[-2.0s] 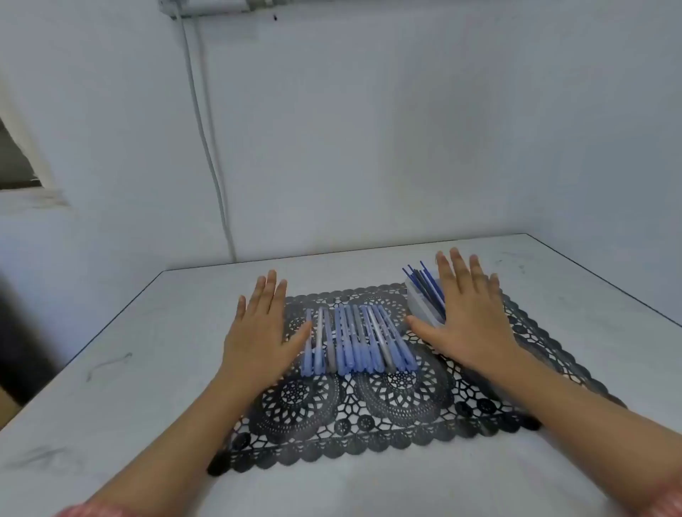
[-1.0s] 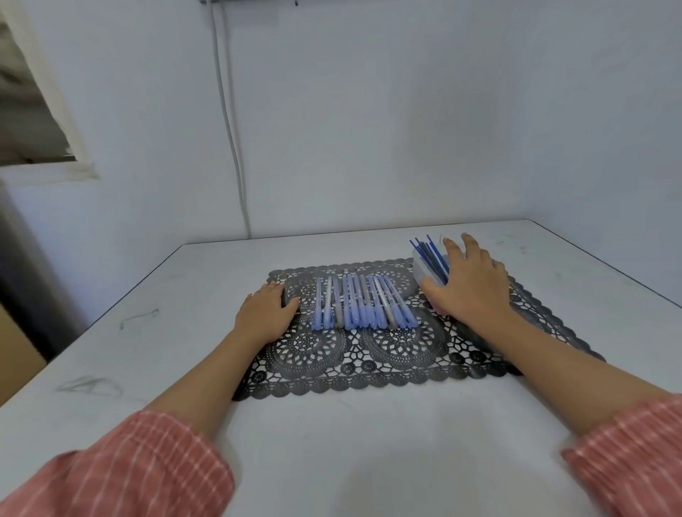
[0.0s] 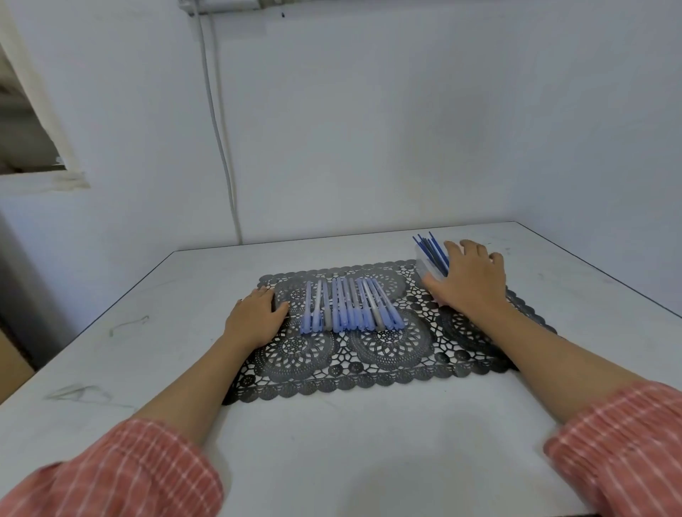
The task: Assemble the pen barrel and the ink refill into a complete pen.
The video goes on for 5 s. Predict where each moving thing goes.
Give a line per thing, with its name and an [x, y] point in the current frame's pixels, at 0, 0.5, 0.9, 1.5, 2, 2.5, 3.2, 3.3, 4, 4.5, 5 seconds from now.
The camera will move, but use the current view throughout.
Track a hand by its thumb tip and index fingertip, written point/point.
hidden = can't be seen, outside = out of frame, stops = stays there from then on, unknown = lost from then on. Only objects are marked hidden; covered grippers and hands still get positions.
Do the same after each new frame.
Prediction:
translucent blue pen barrel: [389, 304] [389, 304] [389, 304] [389, 304] [389, 304] [389, 304] [389, 304] [389, 304] [373, 283] [373, 261] [359, 246]
small blue pen end cap: hidden hidden hidden hidden hidden hidden hidden hidden hidden [363, 242] [378, 209]
row of blue and grey pens: [347, 306] [347, 306] [347, 306] [344, 302] [337, 293] [334, 282] [335, 273] stops
left hand: [286, 300]/[272, 285] [285, 296]/[283, 290] [324, 304]/[321, 269] [340, 328]/[343, 289] [333, 320]/[340, 285] [336, 312]/[337, 284] [307, 276]/[303, 256] [291, 281]/[286, 259] [291, 294]/[284, 277] [290, 290]/[283, 274] [325, 263]/[337, 265]
right hand: [422, 268]/[450, 241] [374, 277]/[367, 256] [366, 340]/[350, 281] [357, 330]/[345, 288] [347, 322]/[339, 283] [342, 314]/[338, 277] [359, 262]/[357, 242] [377, 264]/[367, 248] [377, 292]/[381, 301] [372, 271]/[375, 257] [349, 266]/[380, 190]

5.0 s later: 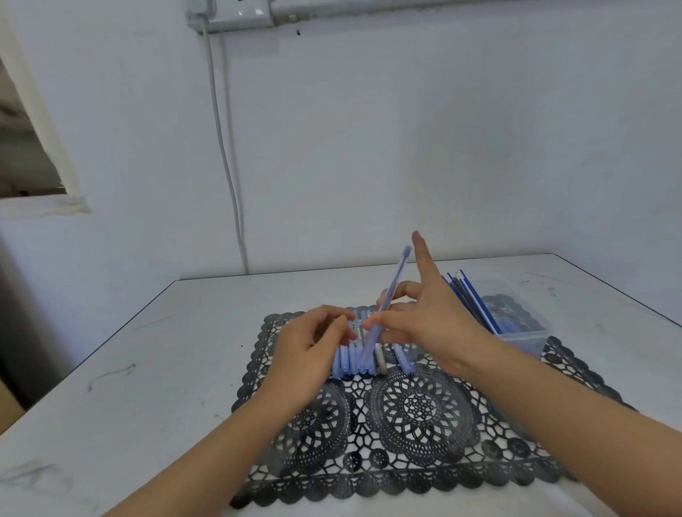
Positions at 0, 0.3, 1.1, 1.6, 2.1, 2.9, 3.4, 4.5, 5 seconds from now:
translucent blue pen barrel: [386, 304] [377, 305] [361, 338] [364, 341] [363, 341] [359, 343] [359, 344] [352, 342] [352, 344]
small blue pen end cap: [407, 252] [400, 258] hidden hidden hidden hidden hidden hidden [409, 398]
left hand: [340, 316]/[355, 319] [360, 320]/[367, 325] [349, 343]/[344, 339] [346, 337]/[335, 350] [341, 336]/[324, 361] [338, 339]/[322, 362] [342, 337]/[322, 362] [337, 342]/[322, 360] [343, 346]/[328, 351]
right hand: [371, 322]/[408, 229] [368, 308]/[382, 252] [400, 332]/[387, 321] [403, 335]/[396, 327] [398, 335]/[389, 326] [395, 338]/[386, 329] [389, 347]/[382, 326] [399, 338]/[382, 326] [398, 347]/[387, 337]

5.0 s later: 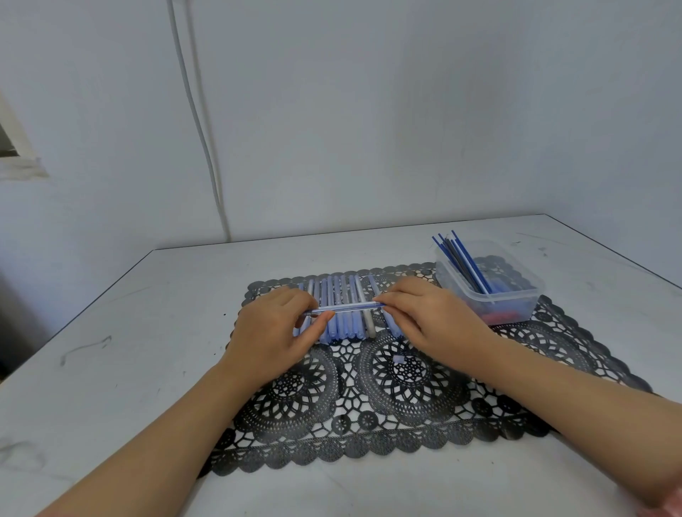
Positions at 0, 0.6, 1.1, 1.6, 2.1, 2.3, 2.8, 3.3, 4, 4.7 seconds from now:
translucent blue pen barrel: [339, 308] [332, 304] [320, 293] [320, 292] [322, 294] [322, 294] [323, 296] [324, 297] [326, 298] [328, 301]
small blue pen end cap: [399, 360] [399, 360] [383, 396] [388, 378] hidden hidden hidden [395, 323] stops
blue ink refill: [358, 307] [361, 300] [342, 290] [343, 289] [345, 291] [346, 291] [347, 292] [349, 292] [351, 295] [358, 297]
left hand: [329, 310]/[315, 316] [325, 304]/[312, 313] [312, 295]/[300, 307] [311, 296]/[300, 308] [312, 297]/[300, 309] [311, 296]/[301, 309] [313, 297]/[301, 311] [313, 300]/[301, 312] [316, 300]/[302, 313] [319, 302]/[309, 311]
right hand: [387, 310]/[376, 300] [381, 299]/[369, 274] [347, 418]/[336, 386] [379, 380]/[352, 383] [427, 300]/[410, 299] [422, 308]/[401, 308] [399, 320]/[384, 316] [392, 324]/[377, 306] [391, 296]/[392, 289] [395, 285]/[392, 283]

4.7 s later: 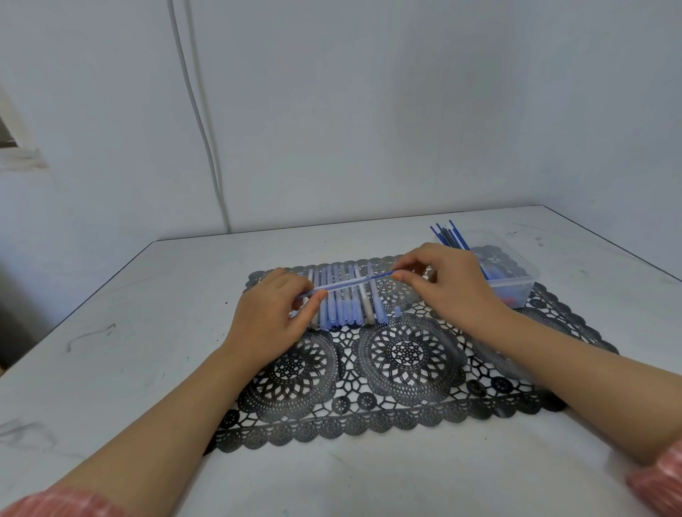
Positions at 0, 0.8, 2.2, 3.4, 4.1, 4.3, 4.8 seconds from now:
blue ink refill: [357, 281] [430, 233] [473, 322] stops
black ink refill: hidden hidden hidden hidden [459, 234] [441, 207] [404, 220]
right hand: [394, 272]/[390, 270] [461, 192]/[449, 186] [436, 267]/[427, 269] [463, 260]/[472, 256] [464, 243]/[464, 244] [448, 224]/[435, 187] [408, 230]/[392, 228]

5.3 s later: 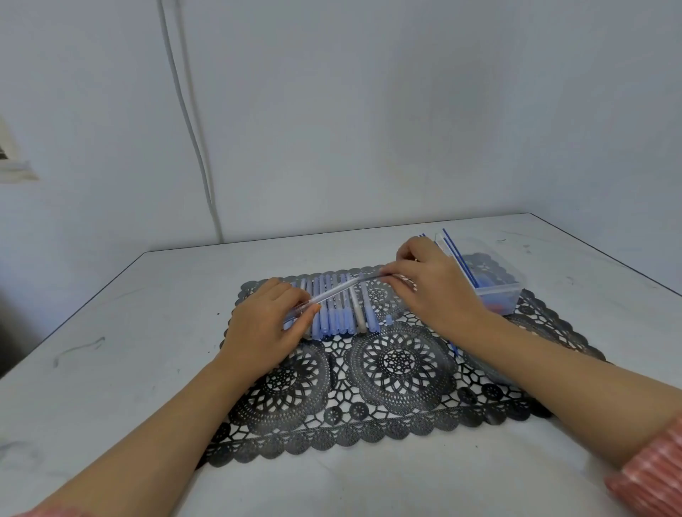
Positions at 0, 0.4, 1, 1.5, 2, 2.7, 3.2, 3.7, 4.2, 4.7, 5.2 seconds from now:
black ink refill: [389, 273] [402, 271] [405, 273] [405, 272] [408, 272] [386, 278] [378, 285] [350, 300] [356, 288] [342, 297] [340, 297]
right hand: [386, 277]/[386, 269] [411, 281]/[368, 258] [416, 280]/[368, 264] [417, 283]/[369, 265] [419, 294]/[374, 272] [387, 279]/[388, 271] [382, 281]/[385, 278] [399, 299]/[366, 288] [386, 285]/[387, 274] [376, 291]/[375, 289] [382, 286]/[374, 278]

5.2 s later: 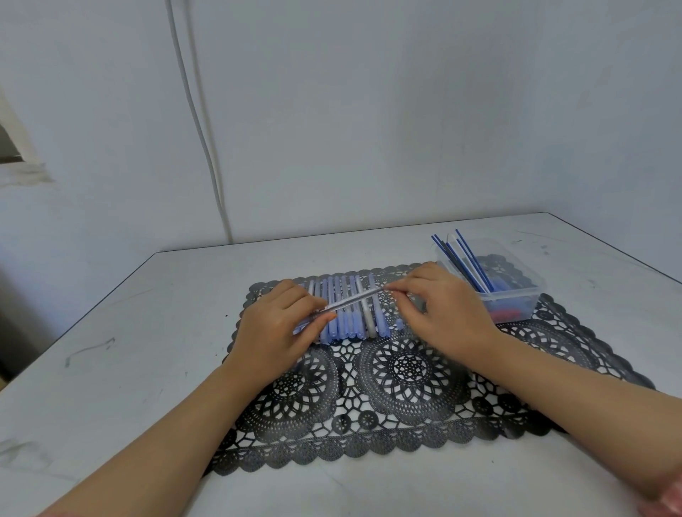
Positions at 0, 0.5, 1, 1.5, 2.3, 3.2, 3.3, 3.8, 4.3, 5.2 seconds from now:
small blue pen end cap: [400, 325] [398, 323] [392, 292] [388, 292] [387, 295] [386, 298] [386, 297] [386, 294] [387, 292] [388, 303]
left hand: [331, 309]/[323, 305] [329, 306]/[321, 304] [329, 308]/[321, 305] [333, 309]/[323, 307] [333, 309]/[327, 305] [334, 308]/[326, 306] [335, 307]/[325, 306] [332, 304]/[323, 303] [332, 303]/[322, 301] [329, 298]/[322, 291]
right hand: [393, 290]/[384, 281] [382, 319]/[385, 320] [396, 294]/[383, 285] [389, 295]/[378, 281] [389, 297]/[377, 273] [385, 293]/[380, 299] [386, 292]/[381, 299] [382, 293]/[379, 291] [382, 297]/[376, 289] [387, 293]/[393, 316]

